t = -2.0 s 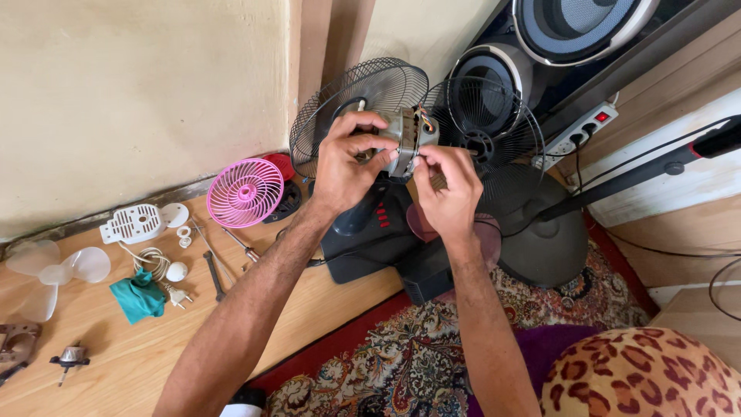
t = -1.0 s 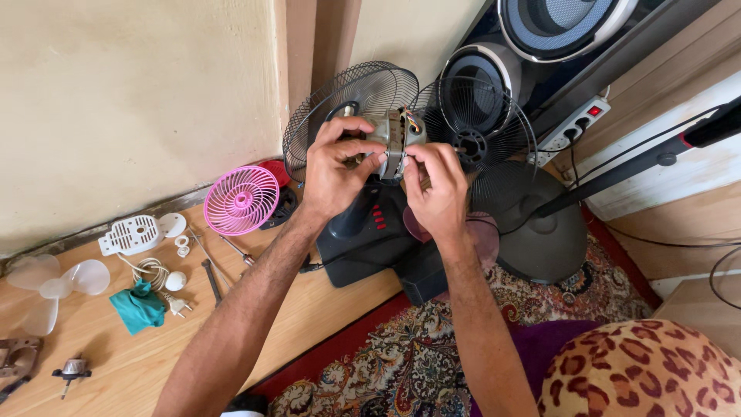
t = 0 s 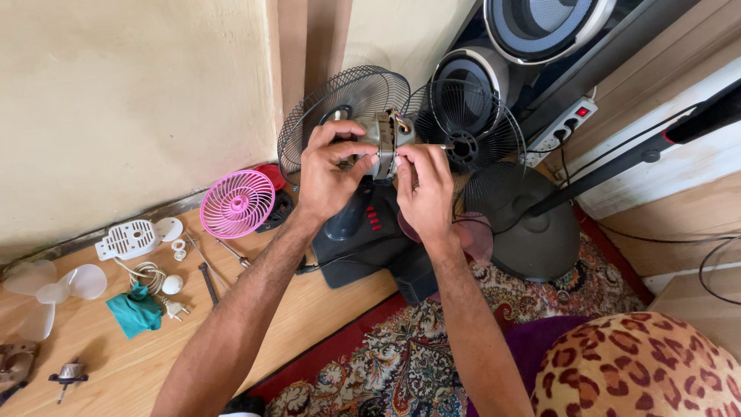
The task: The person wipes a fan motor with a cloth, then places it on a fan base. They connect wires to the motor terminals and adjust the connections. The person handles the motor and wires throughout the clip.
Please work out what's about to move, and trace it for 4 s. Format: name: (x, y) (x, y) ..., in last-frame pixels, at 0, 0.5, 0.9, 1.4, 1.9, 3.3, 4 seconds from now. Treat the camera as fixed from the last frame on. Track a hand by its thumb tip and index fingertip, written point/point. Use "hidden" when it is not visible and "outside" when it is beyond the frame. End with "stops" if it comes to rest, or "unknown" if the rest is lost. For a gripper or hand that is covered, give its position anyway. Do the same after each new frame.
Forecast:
left hand: (376, 161)/(375, 146) (376, 161)/(375, 146) (371, 162)/(372, 148) (368, 158)/(369, 148) (368, 162)/(366, 144) (222, 268)/(220, 264) (247, 278)/(251, 257)
right hand: (400, 158)/(402, 151) (401, 156)/(401, 148) (398, 157)/(399, 152) (398, 155)/(398, 151) (401, 157)/(403, 146) (263, 264)/(262, 253) (257, 256)/(254, 256)

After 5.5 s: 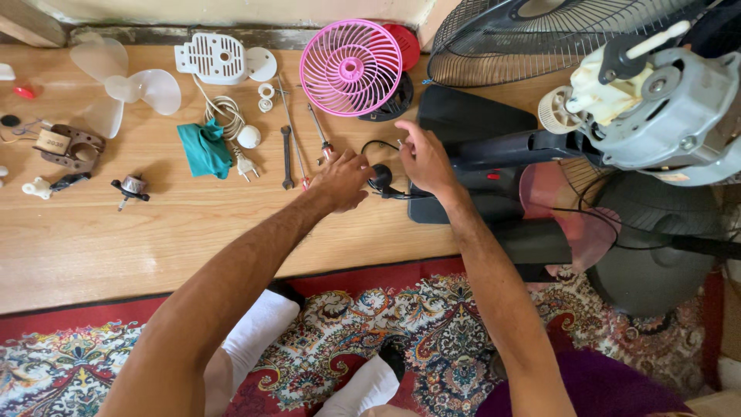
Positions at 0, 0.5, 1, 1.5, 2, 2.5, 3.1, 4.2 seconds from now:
grey fan motor on black stand: (651, 112) (651, 112) (651, 112) (651, 112) (651, 112) (669, 140) (660, 164) (589, 138)
long silver bolt: hidden hidden (453, 173) (523, 202) (639, 203) outside outside hidden
left hand: (364, 197)/(372, 176) (419, 174)/(404, 167) (454, 183)/(441, 171) (525, 220)/(519, 204) (616, 219)/(633, 177) (658, 124)/(715, 61) (659, 186)/outside (509, 190)/(543, 149)
right hand: (404, 147)/(400, 129) (416, 150)/(417, 143) (459, 164)/(459, 163) (538, 202)/(527, 194) (667, 214)/(643, 206) outside outside (640, 156)/(630, 139)

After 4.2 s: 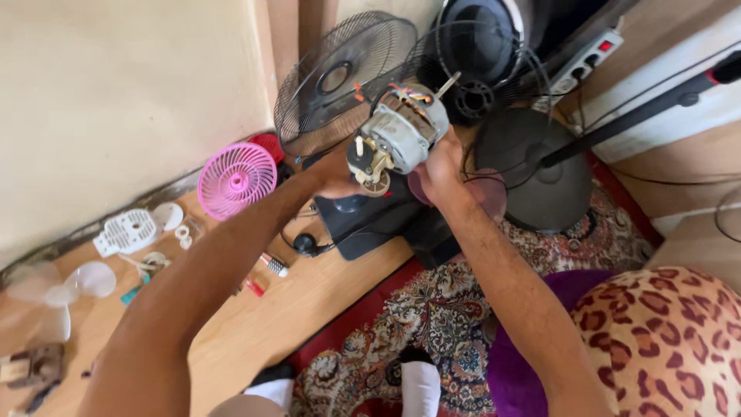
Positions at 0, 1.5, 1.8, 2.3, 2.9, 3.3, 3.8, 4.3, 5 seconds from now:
grey fan motor on black stand: (402, 131) (332, 170) (330, 177) (352, 184) (338, 194) stops
left hand: (374, 191)/(379, 153) (356, 225)/(349, 203) (347, 230)/(342, 207) (343, 257)/(324, 200) (350, 224)/(312, 198) (358, 225)/(308, 198) (364, 220)/(305, 194) (360, 217)/(302, 185) (364, 219)/(307, 184)
right hand: (434, 126)/(422, 119) (368, 125)/(356, 128) (379, 115)/(371, 125) (390, 105)/(386, 109) (337, 116)/(340, 123) (343, 110)/(343, 122) (343, 104)/(344, 121) (341, 107)/(342, 120) (333, 115)/(336, 122)

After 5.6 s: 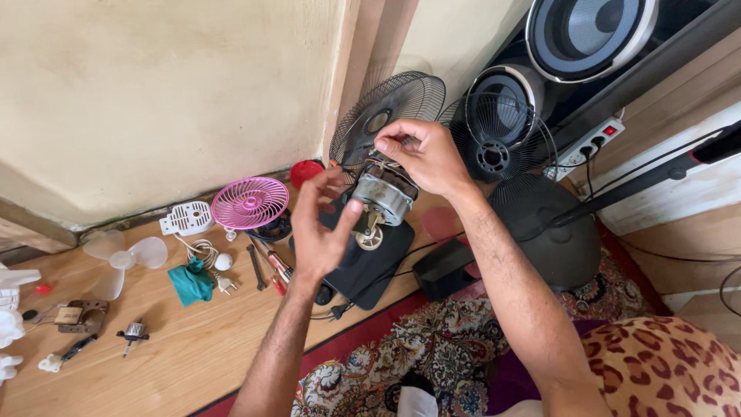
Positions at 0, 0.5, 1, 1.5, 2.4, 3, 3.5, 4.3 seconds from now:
long silver bolt: (374, 152) (375, 148) (375, 131) (362, 128) (327, 124) (329, 129) (324, 120) (312, 117)
left hand: (363, 201)/(337, 167) (375, 153)/(365, 147) (369, 134)/(360, 135) (357, 145)/(345, 127) (314, 116)/(323, 150) (315, 115)/(324, 150) (312, 106)/(309, 138) (299, 103)/(294, 134)
right hand: (379, 144)/(377, 142) (380, 133)/(376, 133) (381, 124)/(378, 125) (377, 127)/(372, 117) (346, 136)/(336, 104) (341, 131)/(337, 117) (336, 121)/(337, 123) (322, 117)/(321, 110)

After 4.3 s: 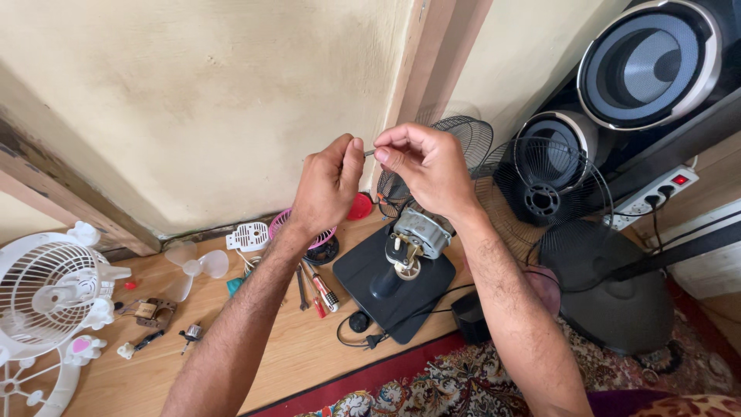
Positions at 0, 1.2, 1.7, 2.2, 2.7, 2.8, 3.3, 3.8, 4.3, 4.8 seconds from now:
long silver bolt: (369, 153) (354, 143) (350, 129) (360, 107) (367, 95) (364, 97) (359, 118) (362, 127) (423, 186) (425, 198)
left hand: (360, 142)/(353, 167) (344, 133)/(335, 148) (337, 115)/(340, 145) (338, 102)/(350, 120) (340, 109)/(342, 92) (345, 116)/(350, 85) (347, 116)/(349, 103) (351, 131)/(352, 120) (384, 204)/(384, 198) (381, 216)/(389, 223)
right hand: (378, 153)/(377, 148) (365, 142)/(360, 147) (362, 131)/(356, 123) (373, 116)/(356, 118) (383, 104)/(363, 106) (382, 106)/(364, 110) (375, 126)/(358, 116) (377, 132)/(366, 124) (429, 182)/(425, 173) (431, 195)/(428, 185)

